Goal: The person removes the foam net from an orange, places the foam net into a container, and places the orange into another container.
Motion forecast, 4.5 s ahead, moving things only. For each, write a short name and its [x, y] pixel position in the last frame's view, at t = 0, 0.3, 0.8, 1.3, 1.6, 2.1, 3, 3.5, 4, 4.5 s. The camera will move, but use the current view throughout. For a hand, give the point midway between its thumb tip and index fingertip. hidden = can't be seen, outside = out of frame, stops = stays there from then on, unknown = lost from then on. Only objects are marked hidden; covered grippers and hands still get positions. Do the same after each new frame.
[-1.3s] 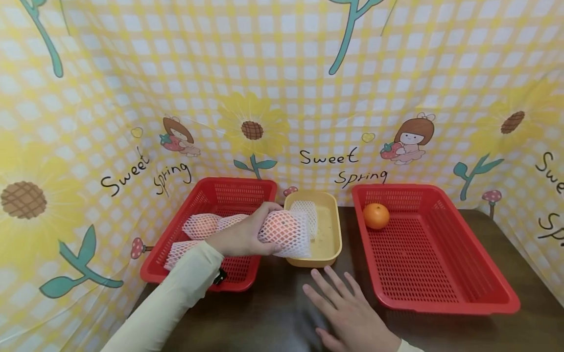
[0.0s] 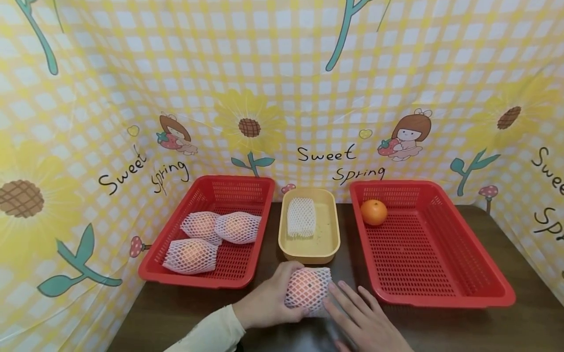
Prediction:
orange: [304, 289] [309, 301] [304, 298] [306, 302] [307, 301] [309, 302] [308, 301] [311, 302] [321, 295] [328, 288]
white foam net: [308, 290] [312, 303] [305, 301] [307, 303] [307, 303] [312, 304] [310, 303] [307, 305] [305, 295] [301, 289]
left hand: [296, 287] [303, 297] [297, 295] [285, 295] [284, 296] [283, 298] [283, 296] [285, 292] [285, 281] [281, 274]
right hand: [318, 317] [313, 315] [304, 310] [301, 310] [305, 304] [322, 309] [313, 300] [309, 301] [309, 293] [313, 285]

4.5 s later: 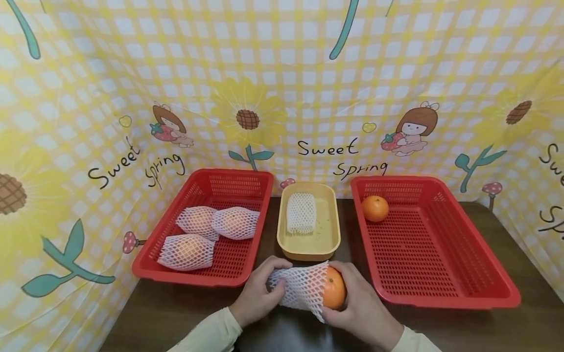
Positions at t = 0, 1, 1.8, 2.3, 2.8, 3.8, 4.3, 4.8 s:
orange: [329, 287] [359, 256] [396, 213] [402, 197] [405, 194] [399, 204] stops
white foam net: [300, 288] [304, 286] [300, 305] [299, 311] [297, 310] [296, 316] [298, 310] [309, 296]
left hand: [280, 272] [281, 275] [284, 281] [285, 284] [285, 284] [285, 295] [284, 293] [283, 286]
right hand: [313, 285] [344, 252] [381, 211] [388, 190] [392, 186] [388, 200] stops

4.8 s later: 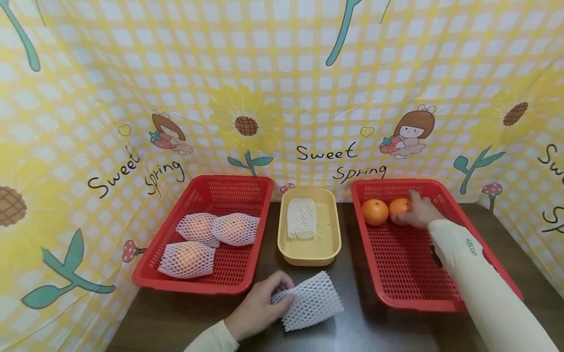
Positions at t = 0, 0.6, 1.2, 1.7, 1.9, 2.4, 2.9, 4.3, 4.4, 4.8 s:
white foam net: [310, 301] [316, 292] [300, 253] [298, 209] [305, 204] [320, 203] [318, 206] [320, 215] stops
left hand: [284, 292] [289, 284] [272, 249] [270, 210] [280, 204] [293, 203] [301, 207] [311, 195] [307, 192] [277, 188]
right hand: [391, 203] [373, 197] [325, 220] [303, 245] [304, 256] [307, 267] stops

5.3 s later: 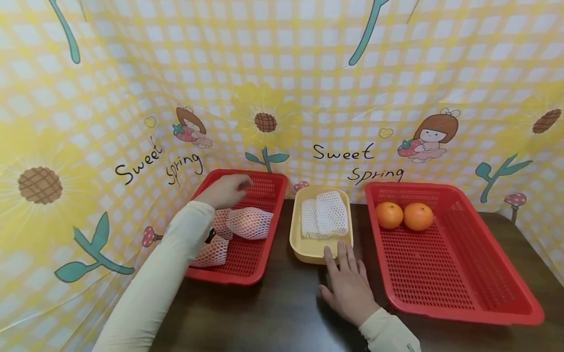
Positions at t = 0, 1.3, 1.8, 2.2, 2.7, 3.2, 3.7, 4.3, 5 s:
orange: [221, 221] [221, 219] [222, 216] [220, 213] [215, 194] [214, 181] [232, 195] [249, 211] [267, 224]
white foam net: [222, 223] [222, 220] [224, 218] [224, 216] [219, 197] [221, 184] [240, 196] [257, 214] [275, 226]
left hand: [241, 189] [218, 211] [221, 212] [218, 211] [210, 193] [212, 177] [232, 192] [245, 209] [262, 223]
right hand: [312, 265] [242, 300] stops

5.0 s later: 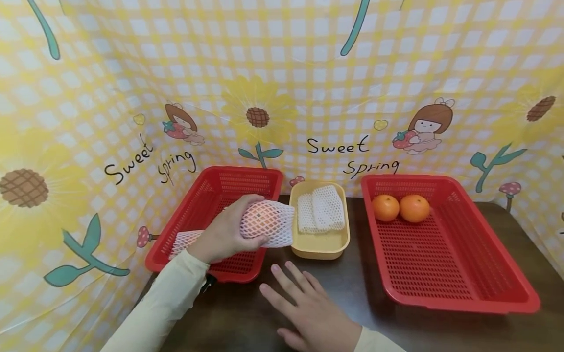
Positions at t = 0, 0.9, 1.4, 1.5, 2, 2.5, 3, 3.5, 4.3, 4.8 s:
orange: [260, 221] [279, 251] [296, 270] [299, 273] [314, 291] [318, 300] stops
white foam net: [267, 223] [287, 254] [303, 273] [306, 277] [320, 295] [323, 305] [322, 304] [317, 301] [319, 302] [323, 304]
left hand: [257, 220] [277, 248] [292, 267] [295, 270] [309, 288] [312, 296] [315, 297] [312, 294] [295, 291] [292, 293]
right hand: [261, 309] [316, 307] [321, 309] [322, 309] [331, 314] [330, 316] [318, 315] [309, 317] [308, 316] [343, 311]

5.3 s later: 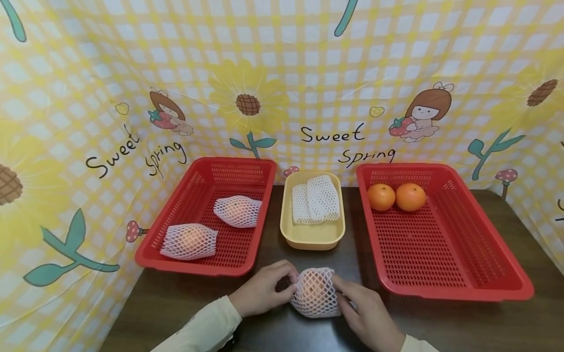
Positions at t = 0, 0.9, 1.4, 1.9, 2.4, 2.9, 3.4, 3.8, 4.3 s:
orange: [314, 290] [316, 292] [333, 291] [347, 272] [376, 236] [390, 206] [396, 195] [389, 201] [384, 214]
white foam net: [316, 292] [310, 296] [299, 291] [304, 284] stops
left hand: [287, 285] [283, 281] [279, 275] [278, 275] [277, 280] stops
right hand: [324, 286] [311, 298] [319, 288] [335, 269] [365, 231] [378, 204] [381, 190] [375, 199] [372, 210]

